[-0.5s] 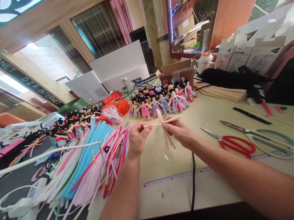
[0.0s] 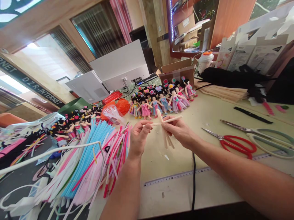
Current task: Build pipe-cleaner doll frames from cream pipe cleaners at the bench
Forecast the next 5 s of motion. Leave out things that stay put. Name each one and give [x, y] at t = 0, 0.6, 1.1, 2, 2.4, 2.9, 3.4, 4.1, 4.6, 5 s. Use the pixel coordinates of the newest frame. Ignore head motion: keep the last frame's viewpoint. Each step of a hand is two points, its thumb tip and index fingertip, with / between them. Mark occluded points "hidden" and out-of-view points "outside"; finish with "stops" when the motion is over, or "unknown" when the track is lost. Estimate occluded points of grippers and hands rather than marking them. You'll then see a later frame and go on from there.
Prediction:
cream pipe-cleaner doll frame: [162, 123] [159, 126] [145, 122] [141, 121] [146, 123] [156, 123] [157, 125] stops
blue hot glue gun: [166, 117] [166, 117] [166, 117] [183, 118] stops
left hand: [151, 124]/[152, 125] [160, 128]/[159, 126] [146, 122]/[146, 123] [144, 120]/[142, 123] [147, 122]/[146, 124] [159, 123]/[158, 125] [159, 122]/[159, 126] [159, 126]/[156, 124] [159, 127]/[158, 126] [159, 126]/[158, 127]
right hand: [160, 125]/[163, 125] [157, 127]/[161, 127] [162, 149]/[166, 149] [184, 125]/[188, 127] [183, 119]/[190, 122] [160, 124]/[161, 126] [160, 126]/[163, 130] stops

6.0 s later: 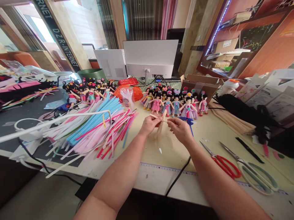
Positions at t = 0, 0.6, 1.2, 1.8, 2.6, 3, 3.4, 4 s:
cream pipe-cleaner doll frame: [163, 120] [166, 122] [170, 121] [171, 120] [165, 121] stops
right hand: [167, 122]/[167, 122] [165, 121]/[166, 123] [169, 120]/[171, 123] [169, 118]/[171, 123] [164, 123]/[163, 123] [169, 118]/[169, 121] [170, 118]/[169, 120] [174, 116]/[170, 118]

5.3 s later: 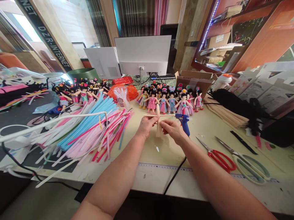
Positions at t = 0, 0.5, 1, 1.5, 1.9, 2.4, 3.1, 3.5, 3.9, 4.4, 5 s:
right hand: [158, 122]/[159, 126] [158, 124]/[162, 126] [160, 123]/[163, 125] [159, 122]/[163, 125] [161, 122]/[163, 125] [158, 122]/[164, 125] [161, 119]/[164, 123] [162, 119]/[165, 123] [160, 121]/[162, 124] stops

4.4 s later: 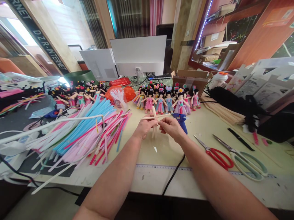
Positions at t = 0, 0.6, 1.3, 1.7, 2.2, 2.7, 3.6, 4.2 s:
cream pipe-cleaner doll frame: [155, 119] [154, 118] [153, 118] [155, 115] [155, 113] [147, 110] [148, 112] [148, 112]
single cream pipe cleaner: [262, 152] [262, 152] [262, 152] hidden hidden hidden [272, 156] [217, 130]
left hand: [159, 121]/[158, 120] [158, 117]/[156, 121] [155, 114]/[154, 118] [159, 114]/[154, 118] [157, 114]/[156, 116] [149, 111]/[149, 113] [150, 112]/[152, 114] [151, 112]/[151, 115]
right hand: [157, 122]/[160, 126] [156, 122]/[158, 126] [152, 131]/[157, 137] [156, 121]/[158, 121] [157, 119]/[161, 122] [145, 143]/[151, 144] [249, 138]/[246, 137] [214, 124]/[214, 124]

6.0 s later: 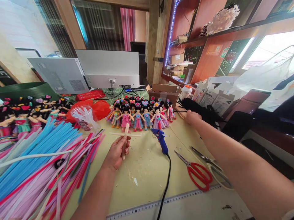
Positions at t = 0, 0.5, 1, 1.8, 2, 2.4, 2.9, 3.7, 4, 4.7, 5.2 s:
cream pipe-cleaner doll frame: [126, 136] [126, 136] [126, 136] [126, 147] [123, 144] stops
large bundle of cream pipe cleaners: [185, 116] [185, 116] [185, 116] [188, 116] [191, 116] [196, 114] [207, 113] [289, 86] outside [231, 108] [186, 87]
left hand: [129, 136]/[130, 139] [129, 136]/[130, 139] [131, 136]/[131, 139] [127, 143]/[123, 149] [121, 138]/[116, 144] [160, 131]/[157, 135] [198, 118]/[194, 118] [208, 87]/[200, 89] [209, 91]/[205, 88] [178, 95]/[183, 96] [166, 97]/[169, 95]
right hand: [186, 118]/[188, 115] [188, 119]/[187, 119] [188, 120]/[189, 117] [186, 116]/[189, 114] [184, 114]/[190, 114] [183, 114]/[189, 112] [187, 114]/[188, 112] [204, 101]/[199, 103] [201, 100]/[202, 99] unknown

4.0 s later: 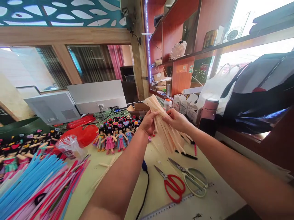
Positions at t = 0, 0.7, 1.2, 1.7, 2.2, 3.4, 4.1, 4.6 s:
large bundle of cream pipe cleaners: [165, 124] [152, 134] [141, 140] [152, 138] [156, 151] [161, 146] [176, 130] hidden
smaller bunch of cream pipe cleaners: hidden hidden hidden hidden hidden [213, 179] [231, 174] hidden
left hand: [161, 112]/[161, 109] [142, 118]/[147, 117] [132, 122]/[136, 118] [144, 120]/[142, 119] [154, 133]/[152, 128] [157, 120]/[154, 119] [168, 113]/[170, 115] unknown

